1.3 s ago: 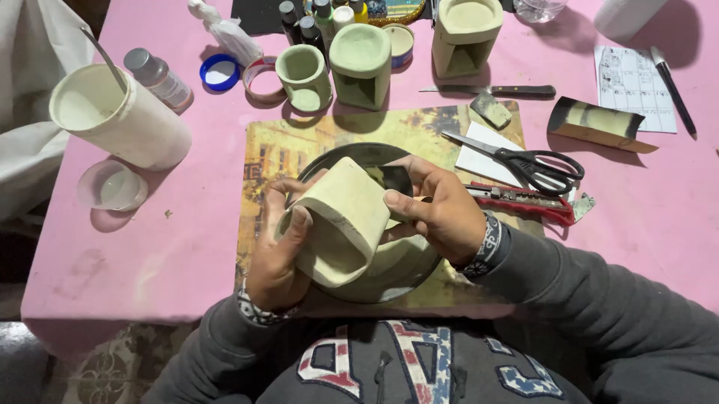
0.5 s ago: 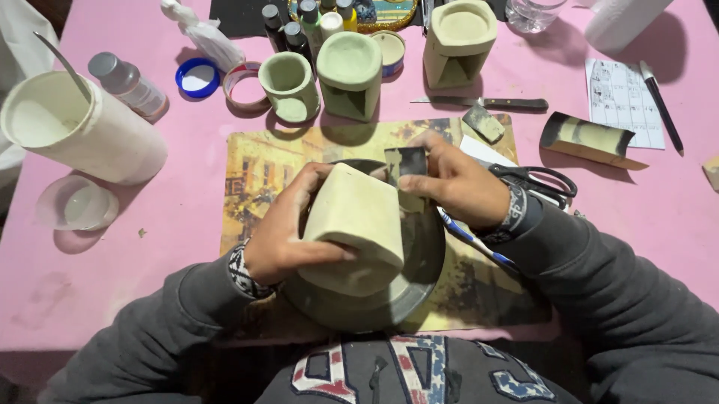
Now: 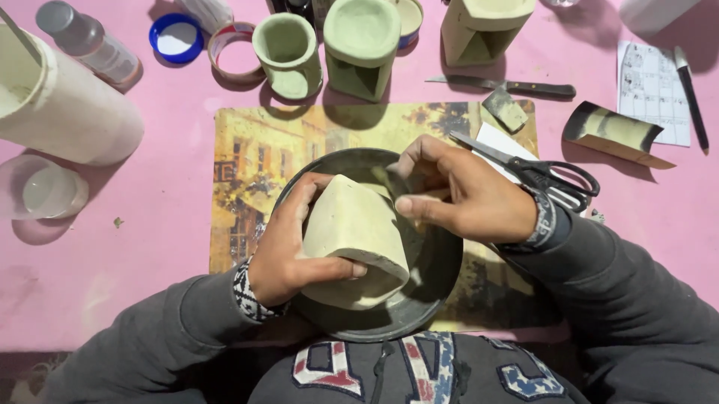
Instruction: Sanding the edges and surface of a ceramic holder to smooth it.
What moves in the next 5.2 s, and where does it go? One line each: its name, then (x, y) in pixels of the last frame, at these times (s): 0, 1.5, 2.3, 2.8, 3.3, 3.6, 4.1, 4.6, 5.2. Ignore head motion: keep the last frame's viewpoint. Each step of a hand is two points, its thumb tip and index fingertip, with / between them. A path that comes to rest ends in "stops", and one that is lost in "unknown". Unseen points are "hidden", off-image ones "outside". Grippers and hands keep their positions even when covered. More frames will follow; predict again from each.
pale square ceramic holder: (353, 241) (346, 247) (348, 252) (342, 254) (347, 260) stops
small folded sandpaper piece, tan and black: (402, 185) (367, 209) (363, 208) (361, 236) (357, 208) (356, 209) (356, 225) (353, 228) (371, 198)
left hand: (357, 271)/(347, 189) (347, 268)/(343, 196) (347, 274)/(347, 199) (342, 273)/(340, 203) (340, 281)/(346, 205) (337, 279)/(344, 205) (338, 277)/(345, 208) (336, 271)/(347, 209) (328, 273)/(344, 210)
right hand: (401, 208)/(401, 184) (410, 238)/(391, 220) (396, 232)/(396, 225) (415, 250)/(385, 247) (401, 219)/(382, 223) (417, 225)/(382, 227) (403, 233)/(386, 242) (409, 237)/(382, 244) (399, 197)/(393, 194)

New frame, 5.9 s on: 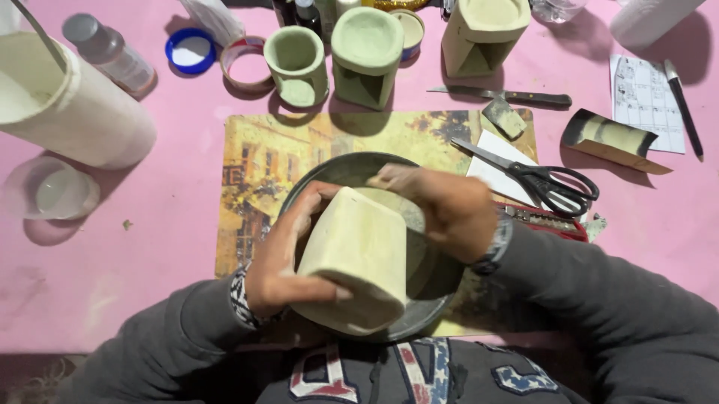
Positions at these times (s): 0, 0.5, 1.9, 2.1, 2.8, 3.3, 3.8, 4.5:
pale square ceramic holder: (354, 260) (347, 244) (336, 245) (344, 242) (350, 251) (349, 254) (352, 268) (361, 271)
small folded sandpaper piece, tan and black: (380, 183) (392, 223) (369, 224) (401, 190) (359, 229) (358, 200) (359, 215) (364, 200)
left hand: (341, 293)/(352, 200) (346, 278)/(340, 189) (333, 239)/(334, 198) (334, 256)/(336, 188) (340, 279)/(348, 195) (341, 272)/(349, 200) (343, 293)/(356, 210) (349, 308)/(362, 213)
right hand: (397, 206)/(389, 186) (443, 228)/(424, 228) (412, 271)/(396, 256) (452, 211)/(439, 206) (412, 243)/(390, 253) (393, 217)/(387, 216) (403, 230)/(389, 232) (403, 212)/(389, 213)

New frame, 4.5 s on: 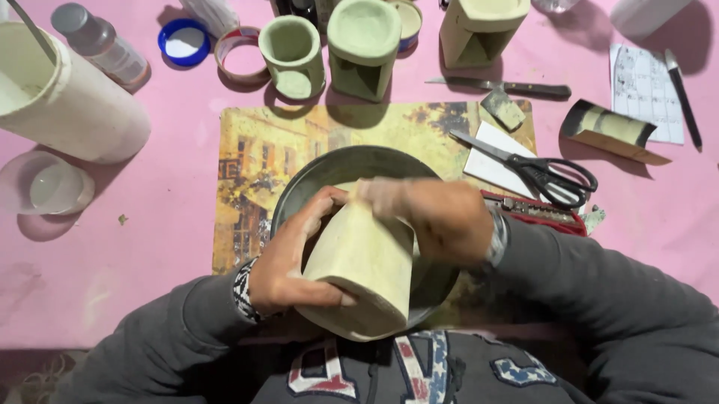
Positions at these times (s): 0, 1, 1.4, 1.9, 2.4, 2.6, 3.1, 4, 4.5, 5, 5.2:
pale square ceramic holder: (357, 265) (345, 253) (343, 249) (345, 243) (343, 244) (344, 244) (339, 224) (351, 243) (352, 252) (347, 250) (346, 251)
small folded sandpaper piece, tan and black: (359, 193) (365, 212) (378, 189) (391, 163) (399, 157) (419, 144) (391, 179) (364, 218) (360, 196) (356, 231) (357, 199)
left hand: (345, 302)/(358, 206) (326, 286)/(346, 193) (325, 274)/(343, 190) (326, 284)/(337, 182) (313, 298)/(337, 181) (322, 301)/(331, 178) (316, 281)/(327, 159) (343, 272)/(351, 186) (338, 270)/(356, 192) (336, 274)/(352, 188) (328, 266)/(349, 190)
right hand: (400, 205)/(385, 206) (415, 234)/(388, 231) (405, 210)/(391, 202) (426, 170)/(419, 162) (433, 165)/(424, 161) (447, 141)/(441, 139) (428, 200)/(367, 176) (410, 238)/(378, 219) (408, 211)/(381, 205) (426, 248)/(385, 254) (416, 215)/(386, 215)

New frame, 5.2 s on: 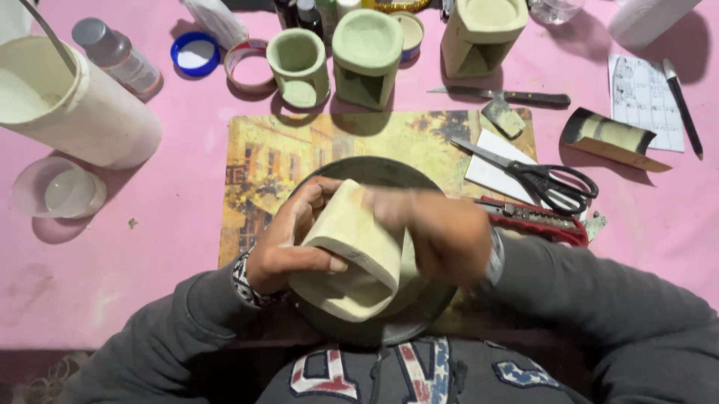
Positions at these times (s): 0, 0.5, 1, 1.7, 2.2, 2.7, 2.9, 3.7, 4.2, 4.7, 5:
pale square ceramic holder: (349, 250) (352, 254) (349, 248) (349, 243) (345, 242) (338, 242) (336, 239) (336, 230) (333, 232) (326, 217) (332, 224)
small folded sandpaper piece, tan and black: (361, 199) (364, 199) (357, 231) (375, 213) (373, 226) (387, 184) (379, 213) (387, 176) (381, 198) (389, 169) (391, 164)
left hand: (332, 265)/(353, 192) (335, 269)/(356, 195) (338, 270)/(354, 193) (333, 278)/(349, 185) (322, 272)/(344, 183) (307, 260)/(340, 178) (316, 255)/(340, 180) (303, 246)/(332, 173) (297, 234)/(335, 179) (288, 208)/(328, 183) (294, 214)/(335, 195)
right hand: (417, 215)/(388, 214) (418, 215)/(386, 215) (424, 252)/(385, 257) (397, 209)/(384, 189) (418, 268)/(391, 251) (420, 210)/(404, 189) (419, 259)/(398, 231) (426, 203)/(412, 180) (421, 251)/(398, 233) (426, 216)/(415, 185) (437, 194)/(416, 163)

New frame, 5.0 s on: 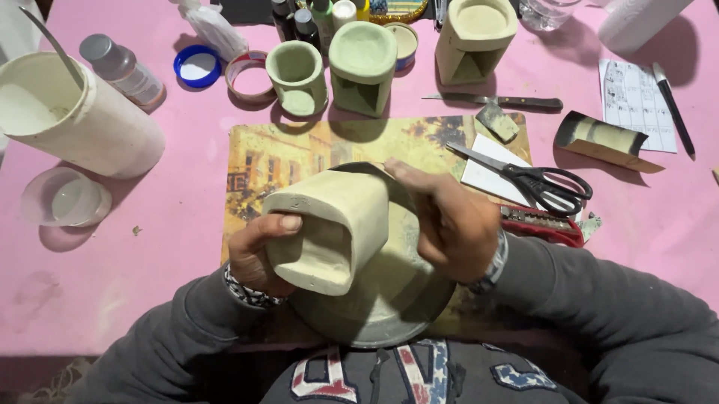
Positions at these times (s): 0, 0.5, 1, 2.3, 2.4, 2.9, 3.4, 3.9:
pale square ceramic holder: (327, 230) (334, 218) (350, 191) (333, 214) (340, 222) (345, 241) (347, 251) (348, 252)
small folded sandpaper piece, tan and black: (383, 171) (405, 180) (414, 170) (381, 176) (368, 178) (366, 208) (366, 218) (371, 215)
left hand: (289, 221)/(330, 201) (286, 185)/(336, 178) (292, 151)/(360, 161) (330, 220)/(347, 184) (338, 231)/(353, 186) (353, 252)/(353, 206) (355, 266)/(352, 212) (357, 269)/(354, 216)
right hand: (429, 200)/(407, 169) (421, 170)/(412, 160) (397, 171)/(386, 159) (423, 214)/(397, 179) (419, 219)/(381, 201) (422, 238)/(384, 231) (419, 242)/(384, 240) (425, 244)/(387, 236)

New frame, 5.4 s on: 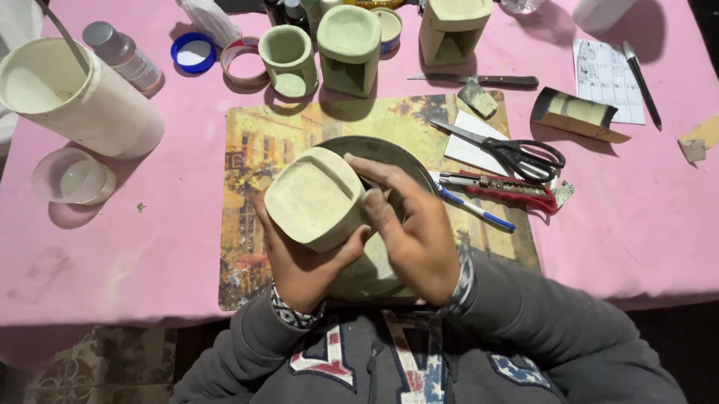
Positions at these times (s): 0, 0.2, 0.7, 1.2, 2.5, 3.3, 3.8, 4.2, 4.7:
pale square ceramic holder: (316, 201) (317, 202) (315, 202) (315, 202) (323, 231) (328, 227) (324, 225) (323, 224) (332, 227)
small folded sandpaper piece, tan and black: (364, 180) (368, 194) (370, 194) (366, 185) (336, 183) (357, 200) (349, 218) (356, 211) (365, 198)
left hand: (362, 234)/(283, 179) (365, 236)/(285, 186) (365, 231)/(278, 185) (365, 231)/(277, 185) (303, 221)/(335, 203) (283, 196)/(340, 186) (288, 196)/(338, 186) (280, 190)/(342, 184) (293, 193)/(345, 186)
right hand: (366, 197)/(351, 161) (373, 220)/(366, 170) (383, 214)/(376, 169) (383, 209)/(369, 163) (395, 223)/(350, 206) (395, 227)/(384, 227) (390, 245)/(381, 256) (389, 241)/(384, 241) (375, 216)/(383, 212)

